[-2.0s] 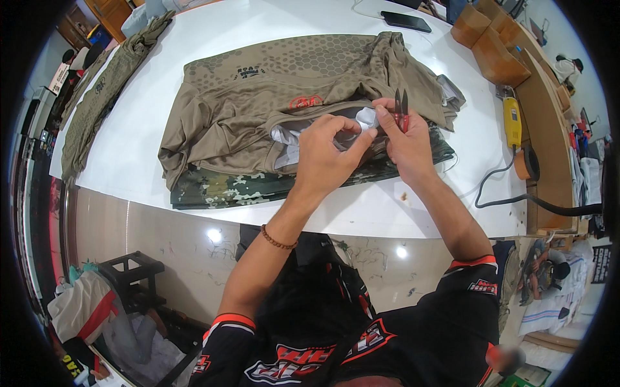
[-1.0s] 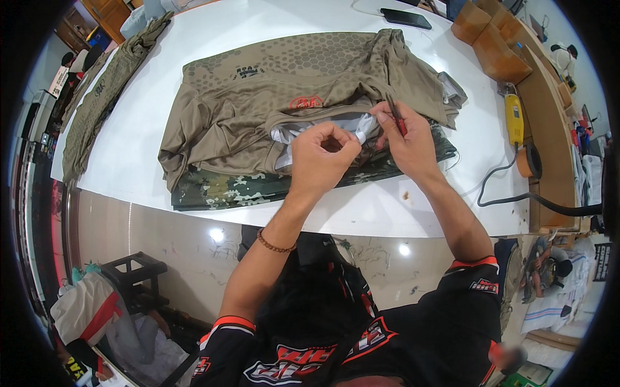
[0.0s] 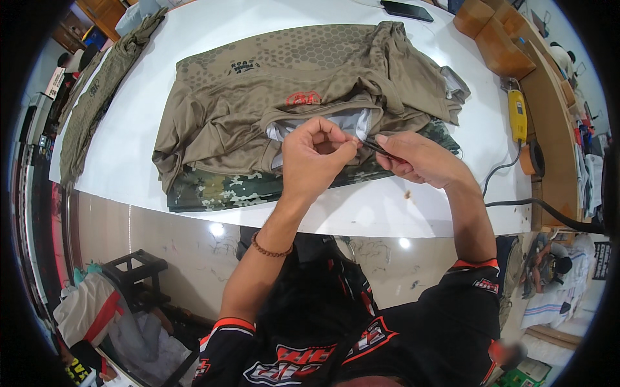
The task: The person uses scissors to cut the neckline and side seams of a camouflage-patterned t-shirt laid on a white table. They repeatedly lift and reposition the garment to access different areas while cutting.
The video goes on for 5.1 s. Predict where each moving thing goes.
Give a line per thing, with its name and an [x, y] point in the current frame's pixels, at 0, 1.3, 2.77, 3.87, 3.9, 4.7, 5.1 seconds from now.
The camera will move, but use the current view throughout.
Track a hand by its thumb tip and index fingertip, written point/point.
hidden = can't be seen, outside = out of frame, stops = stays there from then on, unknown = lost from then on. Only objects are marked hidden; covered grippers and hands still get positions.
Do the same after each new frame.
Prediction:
red-handled thread snips: [382, 151] [377, 150] [404, 115] [412, 108] [408, 107] [331, 141] [312, 149]
tan and camouflage t-shirt: [296, 104] [295, 105] [293, 104] [298, 112] [298, 112] [290, 105] [284, 107]
left hand: [351, 144]/[341, 140] [359, 149]/[349, 149] [279, 122]/[264, 121] [273, 117]/[269, 102] [277, 122]/[272, 104] [288, 147]/[291, 140] [285, 142]/[286, 139]
right hand: [379, 136]/[388, 168] [372, 135]/[381, 163] [375, 127]/[388, 127] [396, 103]/[392, 97] [392, 104]/[388, 98] [329, 152]/[338, 146] [313, 158]/[327, 147]

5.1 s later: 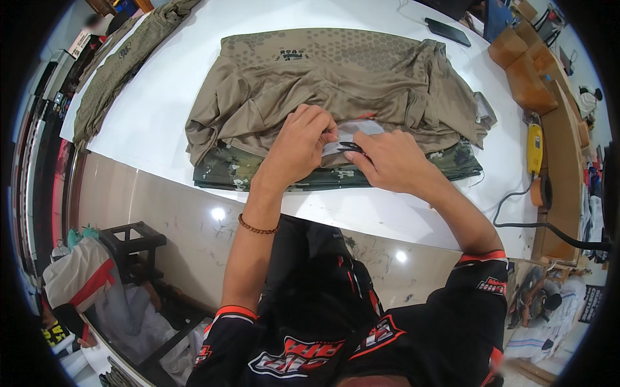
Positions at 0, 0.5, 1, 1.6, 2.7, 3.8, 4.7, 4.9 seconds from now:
red-handled thread snips: [351, 147] [352, 143] [390, 133] [398, 107] [429, 117] [417, 108] [424, 117] [422, 116]
left hand: [325, 136]/[329, 133] [311, 128]/[311, 124] [177, 171]/[169, 165] [309, 148]/[300, 146] [273, 103]/[279, 102] [369, 129]/[363, 119] [394, 142]/[383, 131] [392, 142]/[383, 135]
right hand: [351, 155]/[363, 148] [350, 150]/[363, 146] [372, 126]/[374, 125] [394, 110]/[389, 96] [418, 108]/[417, 113] [407, 103]/[408, 110] [418, 100]/[413, 102] [416, 100]/[412, 102]

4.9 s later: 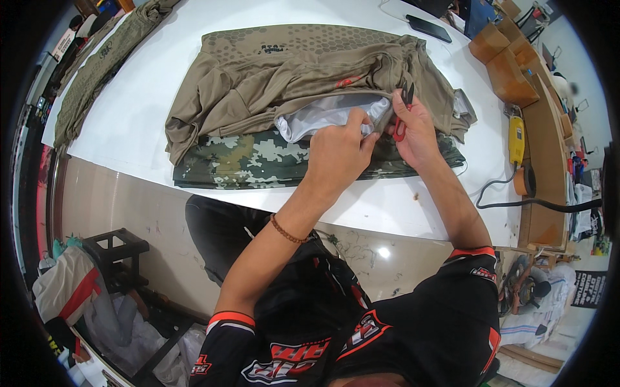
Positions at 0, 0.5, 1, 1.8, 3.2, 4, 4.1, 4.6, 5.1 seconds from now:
red-handled thread snips: [404, 110] [400, 102] [388, 146] [380, 142] [405, 113] [421, 99] [423, 99] [418, 104] [430, 78]
left hand: [374, 136]/[365, 130] [373, 148]/[368, 142] [372, 154]/[367, 149] [375, 154]/[369, 150] [286, 119]/[278, 121] [262, 80]/[267, 81] [265, 80]/[270, 83] [276, 95]/[275, 97] [308, 96]/[300, 83]
right hand: [398, 94]/[393, 97] [400, 97]/[393, 113] [387, 137]/[397, 162] [385, 135]/[393, 157] [386, 111]/[390, 123] [411, 90]/[406, 99] [412, 91]/[406, 98] [394, 108]/[400, 88] [404, 89]/[406, 70]

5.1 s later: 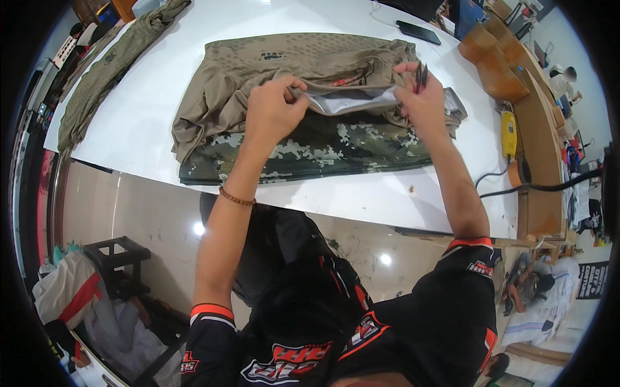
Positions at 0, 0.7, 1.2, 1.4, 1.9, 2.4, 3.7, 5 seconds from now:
red-handled thread snips: [420, 79] [414, 64] [454, 94] [459, 96] [475, 125] [458, 125] [442, 122] [426, 129]
tan and camouflage t-shirt: [312, 101] [313, 99] [289, 84] [289, 84] [323, 85] [290, 94] [286, 84] [307, 67]
left hand: [308, 100]/[301, 88] [273, 82]/[261, 58] [220, 172]/[234, 143] [199, 380]/[313, 290] [191, 356]/[217, 360] [169, 148]/[189, 137] [189, 59]/[178, 60] [388, 133]/[383, 126]
right hand: [396, 91]/[398, 74] [394, 69]/[404, 67] [434, 109]/[432, 103] [432, 100]/[431, 99] [458, 119]/[457, 124] [443, 120]/[444, 127] [427, 120]/[428, 120] [408, 131]/[411, 122]

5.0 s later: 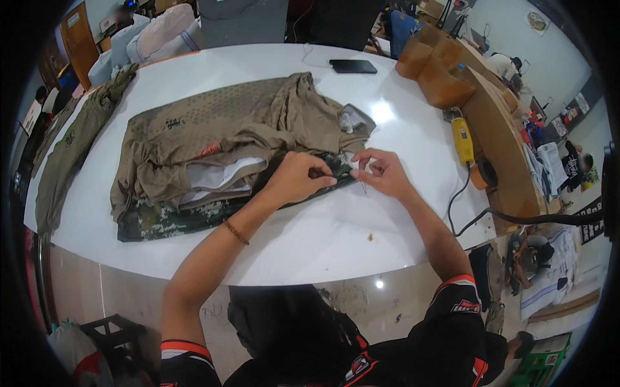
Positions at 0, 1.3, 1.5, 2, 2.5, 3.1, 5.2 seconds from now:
red-handled thread snips: [373, 166] [372, 158] [368, 158] [362, 162] [353, 170] [350, 169] [360, 163]
tan and camouflage t-shirt: [231, 151] [234, 151] [242, 145] [238, 152] [239, 153] stops
left hand: [334, 183]/[329, 176] [340, 170]/[335, 162] [338, 168]/[334, 163] [335, 162]/[331, 160] [336, 165]/[334, 165] [335, 170]/[335, 168] [338, 166]/[331, 163]
right hand: [355, 173]/[357, 164] [351, 162]/[348, 159] [350, 160]/[348, 157] [357, 158]/[352, 165] [350, 175]/[359, 172] [350, 174]/[360, 172] [347, 164]/[344, 166]

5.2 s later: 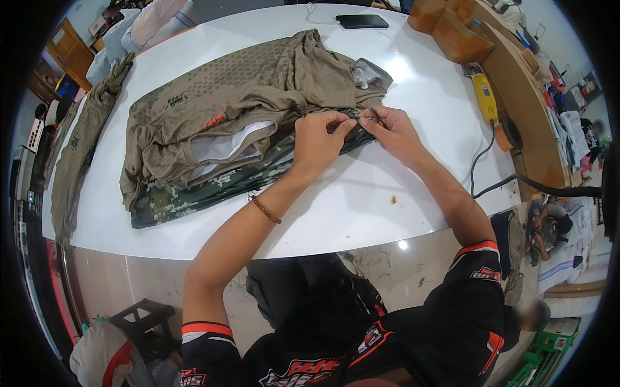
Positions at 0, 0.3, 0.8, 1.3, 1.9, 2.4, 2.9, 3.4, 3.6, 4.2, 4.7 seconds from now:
red-handled thread snips: [377, 118] [381, 112] [379, 126] [371, 133] [369, 125] [382, 114] [383, 109] [383, 110] [383, 108] [380, 110] [382, 119]
left hand: [354, 123]/[346, 119] [350, 122]/[347, 124] [349, 127]/[349, 127] [353, 132]/[351, 132] [354, 135]/[351, 132] [398, 219]/[405, 217] [350, 134]/[348, 119] [358, 141]/[356, 124] [360, 142]/[357, 132] [363, 132]/[358, 131] [359, 135]/[357, 134]
right hand: [363, 120]/[360, 122] [367, 115]/[364, 117] [367, 127]/[372, 121] [367, 135]/[374, 127] [367, 128]/[372, 117] [368, 116]/[367, 110] [369, 115]/[368, 116] [368, 116]/[366, 119] [372, 116]/[371, 121] [367, 117]/[369, 124] [371, 123]/[372, 121]

